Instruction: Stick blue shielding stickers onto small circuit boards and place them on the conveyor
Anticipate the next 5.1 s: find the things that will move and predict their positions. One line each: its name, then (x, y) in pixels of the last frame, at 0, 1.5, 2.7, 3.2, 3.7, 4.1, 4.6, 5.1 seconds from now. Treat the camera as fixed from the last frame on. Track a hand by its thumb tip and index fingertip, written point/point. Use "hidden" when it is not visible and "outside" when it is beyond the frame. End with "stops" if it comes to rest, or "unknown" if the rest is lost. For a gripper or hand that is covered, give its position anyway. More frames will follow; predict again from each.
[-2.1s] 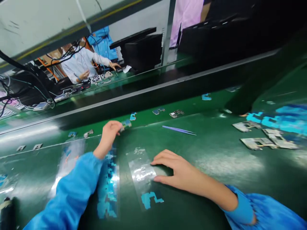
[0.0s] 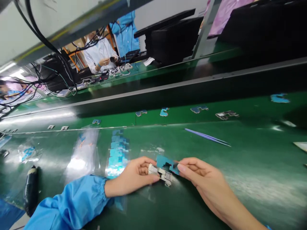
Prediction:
blue shielding sticker: (167, 164) (158, 163) (164, 161) (164, 160) (165, 161) (162, 165) (161, 173) (162, 169)
left hand: (160, 177)/(156, 166) (161, 188)/(163, 168) (159, 185)/(163, 170) (160, 185)/(162, 171) (159, 185)/(162, 171) (159, 186)/(161, 171) (165, 189)/(160, 170) (161, 181)/(157, 166)
right hand: (177, 163)/(177, 166) (172, 173)/(173, 178) (173, 173)/(172, 178) (173, 173)/(172, 178) (173, 174)/(172, 178) (167, 172)/(169, 176) (164, 170)/(165, 177) (168, 172)/(168, 172)

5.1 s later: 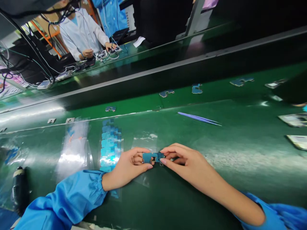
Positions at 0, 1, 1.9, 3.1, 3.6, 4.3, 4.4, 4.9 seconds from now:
blue shielding sticker: (153, 157) (155, 159) (157, 162) stops
left hand: (155, 167)/(150, 152) (155, 169)/(153, 156) (155, 171)/(152, 157) (156, 174)/(153, 157) stops
right hand: (161, 157)/(160, 158) (160, 159)/(161, 165) (163, 161)/(164, 167) (165, 161)/(165, 166) (165, 162)/(164, 167) (167, 160)/(165, 168) stops

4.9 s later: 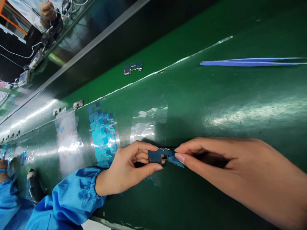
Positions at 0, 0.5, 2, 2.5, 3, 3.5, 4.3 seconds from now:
small circuit board: (163, 155) (166, 155) (150, 155) (154, 154) (157, 151) (151, 149) (156, 150)
blue shielding sticker: (166, 155) (167, 155) (155, 155) (158, 154) (161, 153) stops
left hand: (162, 171)/(156, 150) (162, 171)/(155, 151) (156, 167)/(155, 151) (154, 166)/(154, 150) (158, 166)/(156, 151) (157, 166)/(162, 154) (158, 165)/(164, 155)
right hand: (182, 154)/(177, 163) (183, 154)/(177, 164) (179, 159)/(173, 162) (177, 157)/(171, 162) (179, 157)/(172, 166) (183, 159)/(178, 167) (187, 155)/(185, 168)

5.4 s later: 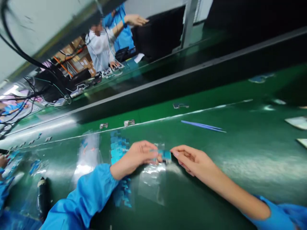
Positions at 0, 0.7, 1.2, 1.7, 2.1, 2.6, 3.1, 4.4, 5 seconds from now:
small circuit board: (161, 157) (155, 109) stops
blue shielding sticker: (163, 155) (155, 108) stops
clear plastic backing sheet: (153, 176) (151, 169) (85, 148) (96, 168) (89, 162) stops
sheet of blue stickers: (120, 163) (120, 163) (120, 163) (120, 163) (141, 171) (161, 183) (166, 183) (160, 179) (160, 179)
small circuit board: (104, 125) (104, 125) (104, 125) (104, 125) (104, 125) (104, 125) (104, 125) (123, 124) (135, 161)
blue shielding sticker: hidden hidden hidden hidden hidden (157, 182) (159, 170) (163, 149) (149, 153)
left hand: (160, 147)/(155, 145) (154, 212)/(151, 173) (65, 156)/(72, 146) (101, 195)/(97, 170) (131, 195)/(124, 165) (161, 177)/(152, 148) (160, 173)/(156, 163) (129, 124)/(127, 120) (146, 168)/(143, 156)
right hand: (169, 151)/(168, 157) (161, 192)/(149, 173) unknown

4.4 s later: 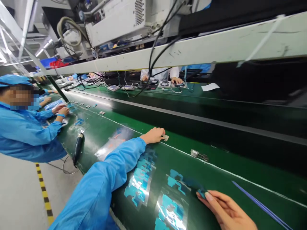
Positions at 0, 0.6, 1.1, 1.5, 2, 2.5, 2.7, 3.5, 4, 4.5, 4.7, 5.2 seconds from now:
small circuit board: (165, 137) (169, 178) (171, 181) (171, 181) (172, 181) (175, 180) (175, 181) (176, 181) (176, 181) (176, 182) stops
blue shielding sticker: (196, 187) (179, 179) (173, 184) (172, 183) (172, 184) (174, 183) (174, 184) (175, 183) (175, 183) (175, 182) (176, 182) (177, 186)
left hand: (166, 139)/(165, 135) (172, 189)/(168, 176) (171, 194)/(169, 179) (171, 194)/(168, 181) (172, 195)/(169, 181) (167, 177)/(173, 178) (166, 178)/(172, 179) (168, 178)/(172, 179) (167, 179)/(171, 180) (167, 179)/(171, 180) (167, 178)/(171, 179) (180, 178)/(172, 174)
right hand: (206, 193)/(207, 193) (190, 182)/(188, 185) (178, 185)/(181, 192) (178, 184)/(180, 192) (178, 187)/(180, 192) (181, 186)/(180, 191) (181, 187)/(181, 191) (181, 187)/(181, 192) (182, 187)/(181, 191) (181, 186)/(181, 191) (183, 186)/(184, 188) (186, 181)/(179, 181)

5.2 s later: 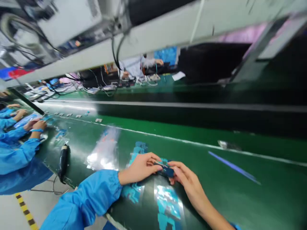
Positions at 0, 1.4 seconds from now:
small circuit board: (164, 169) (154, 125)
blue shielding sticker: (165, 170) (154, 124)
left hand: (167, 162)/(160, 160) (140, 181)/(137, 175)
right hand: (172, 163)/(166, 165) (143, 176)/(140, 172)

